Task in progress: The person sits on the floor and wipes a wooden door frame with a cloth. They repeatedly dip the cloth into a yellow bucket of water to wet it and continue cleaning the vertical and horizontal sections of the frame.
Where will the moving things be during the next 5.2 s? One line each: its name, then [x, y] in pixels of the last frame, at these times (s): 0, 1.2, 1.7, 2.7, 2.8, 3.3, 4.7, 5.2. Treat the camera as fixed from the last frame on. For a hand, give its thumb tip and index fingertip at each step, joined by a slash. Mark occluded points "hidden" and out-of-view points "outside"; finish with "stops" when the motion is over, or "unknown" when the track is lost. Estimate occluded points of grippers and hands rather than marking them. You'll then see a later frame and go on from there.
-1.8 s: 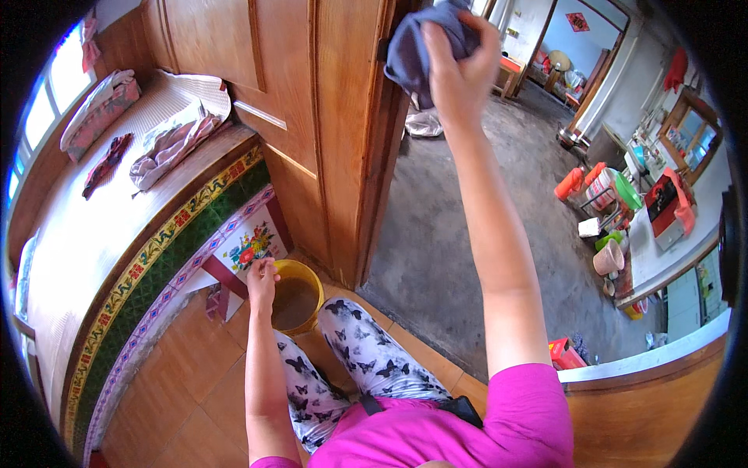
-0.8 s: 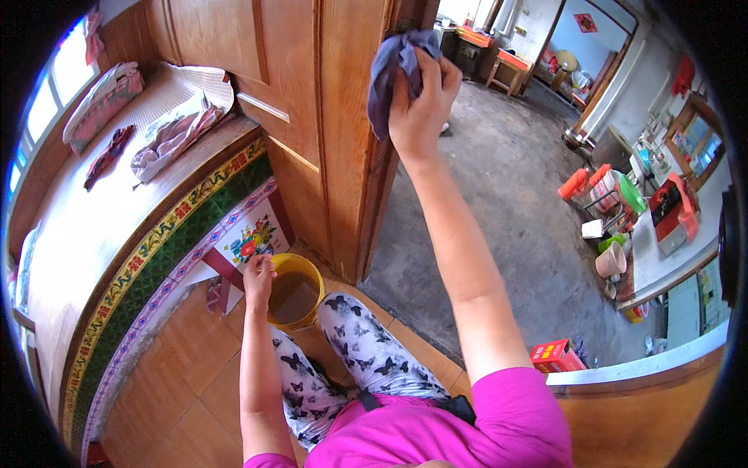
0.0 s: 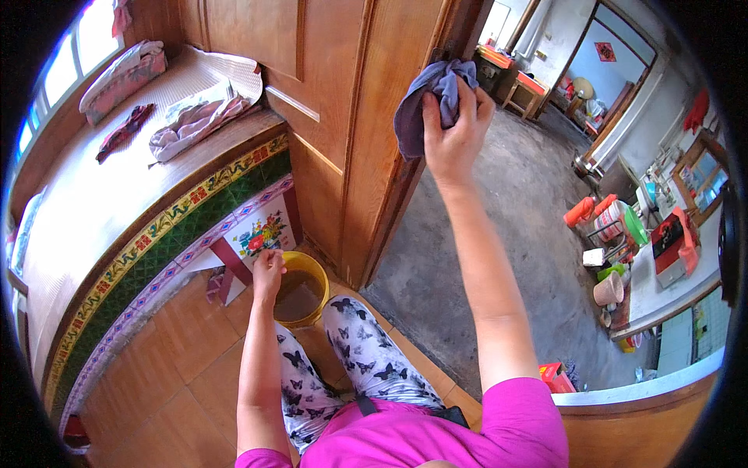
blue-purple cleaning cloth: [430, 101] [443, 125] [392, 217] [429, 151] [448, 88] [400, 202] [412, 185] [433, 90]
right hand: [432, 104]/[455, 87] [438, 130]/[452, 115] [396, 227]/[397, 210] [428, 158]/[440, 142] [447, 98]/[458, 79] [412, 195]/[421, 189] [411, 187]/[431, 171] [439, 109]/[443, 82]

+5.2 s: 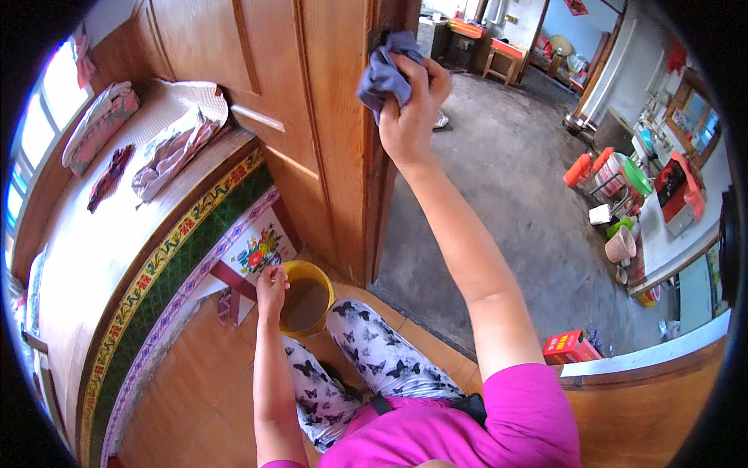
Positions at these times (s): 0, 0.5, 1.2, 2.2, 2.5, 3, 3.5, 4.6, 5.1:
blue-purple cleaning cloth: [387, 75] [393, 227] [371, 245] [309, 307] [323, 296] hidden hidden [305, 313] [310, 312]
left hand: [280, 269]/[283, 270] [279, 268]/[282, 269] [276, 274]/[277, 273] [214, 288]/[218, 282] [220, 289]/[225, 283] [228, 282]/[234, 276] [227, 285]/[233, 279] [291, 300]/[298, 304] [296, 303]/[306, 306]
right hand: [399, 93]/[395, 64] [411, 216]/[406, 203] [382, 255]/[378, 231] [314, 305]/[307, 300] [314, 323]/[310, 319] [306, 301]/[310, 300] [327, 323]/[324, 316] [308, 313]/[305, 304] [301, 304]/[304, 302]

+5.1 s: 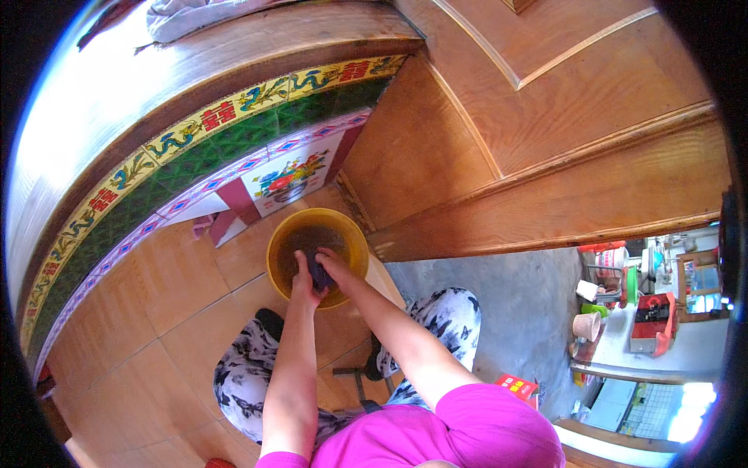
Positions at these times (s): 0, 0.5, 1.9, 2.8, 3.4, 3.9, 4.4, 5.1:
blue-purple cleaning cloth: [318, 269] [322, 265] [319, 258] [331, 263] [325, 255] [330, 254] [335, 253] [342, 223]
left hand: [307, 253]/[316, 260] [342, 275]/[335, 263] [330, 274]/[327, 271] [346, 272]/[340, 273] [331, 263]/[314, 258] [330, 265]/[315, 256] [339, 272]/[320, 246] [315, 225]/[310, 218]
right hand: [312, 257]/[313, 251] [312, 257]/[310, 255] [307, 249]/[311, 248] [316, 229]/[308, 239] [325, 233]/[323, 231] [326, 236]/[321, 236] [341, 218]/[330, 227] [351, 247]/[350, 225]

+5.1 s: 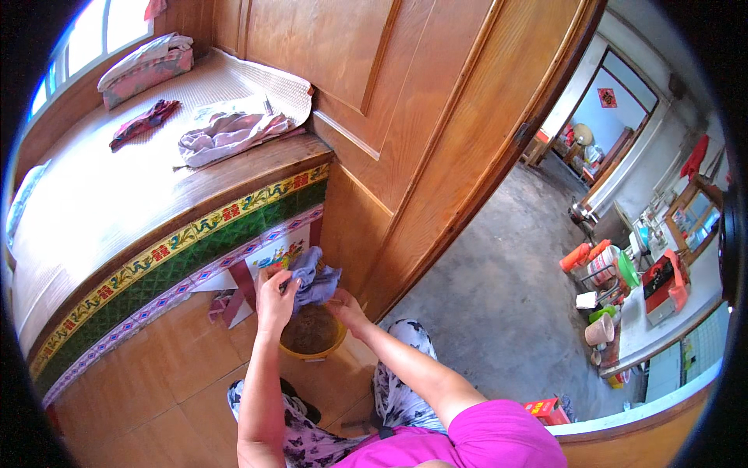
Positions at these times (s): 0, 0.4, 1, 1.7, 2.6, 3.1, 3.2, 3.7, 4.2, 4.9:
blue-purple cleaning cloth: [311, 281] [306, 285] [304, 275] [586, 74] [601, 36] [572, 35] [548, 76] [581, 27] [522, 128] [479, 192]
left hand: [289, 276]/[285, 273] [287, 263]/[292, 260] [287, 265]/[294, 253] [289, 263]/[296, 262] [288, 268]/[294, 266] [291, 269]/[297, 267] [295, 267]/[301, 265] [289, 265]/[293, 263] stops
right hand: [324, 302]/[322, 289] [314, 288]/[314, 272] [306, 293]/[303, 286] [627, 54]/[619, 56] [619, 20]/[623, 16] [569, 54]/[582, 41] [551, 96]/[563, 78] [586, 13]/[595, 9] [537, 132]/[550, 111] [476, 198]/[484, 185]

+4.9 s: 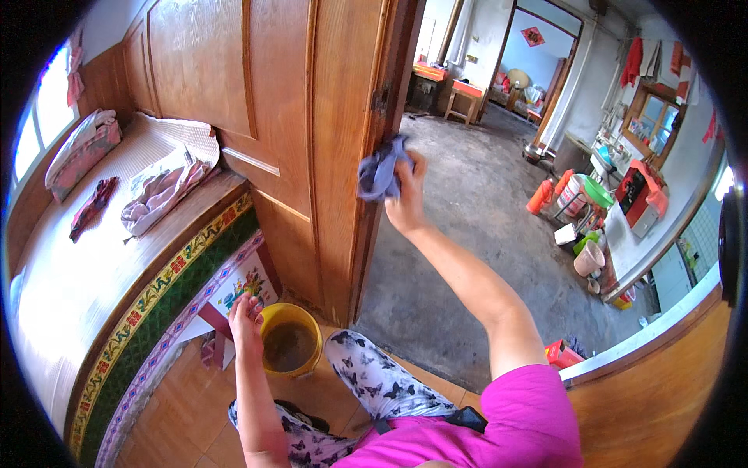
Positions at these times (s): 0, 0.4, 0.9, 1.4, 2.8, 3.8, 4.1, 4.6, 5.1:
blue-purple cleaning cloth: [383, 171] [403, 45] [372, 219] [393, 66] [406, 99] [400, 162] [380, 160] [399, 183] [370, 233]
left hand: [243, 297]/[247, 292] [251, 299]/[255, 296] [260, 299]/[266, 299] [265, 298]/[271, 298] [265, 297]/[270, 299] [272, 300]/[276, 300] [276, 303]/[279, 303] [280, 305]/[279, 308] [284, 310]/[283, 310]
right hand: [383, 178]/[385, 162] [409, 43]/[409, 32] [376, 226]/[382, 203] [397, 65]/[404, 47] [411, 94]/[406, 69] [393, 165]/[405, 149] [385, 157]/[392, 144] [395, 185]/[405, 168] [381, 228]/[382, 214]

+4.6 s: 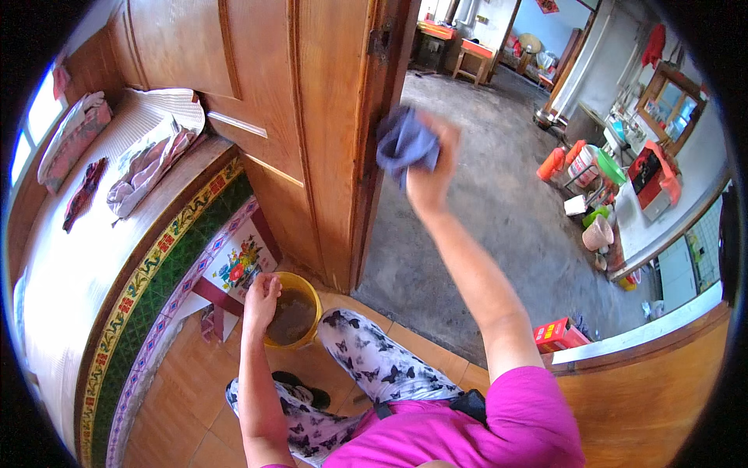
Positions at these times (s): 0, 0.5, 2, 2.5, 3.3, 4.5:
blue-purple cleaning cloth: [406, 143] [372, 198] [363, 239] [398, 177] [375, 276] [371, 290]
left hand: [275, 277]/[275, 279] [280, 282]/[279, 282] [292, 293]/[286, 289] [289, 298]/[283, 293] [292, 303]/[286, 295] [295, 314]/[287, 304]
right hand: [401, 144]/[413, 125] [385, 192]/[386, 177] [369, 241]/[375, 225] [387, 192]/[394, 170] [382, 265]/[375, 265] [368, 272]/[358, 274]

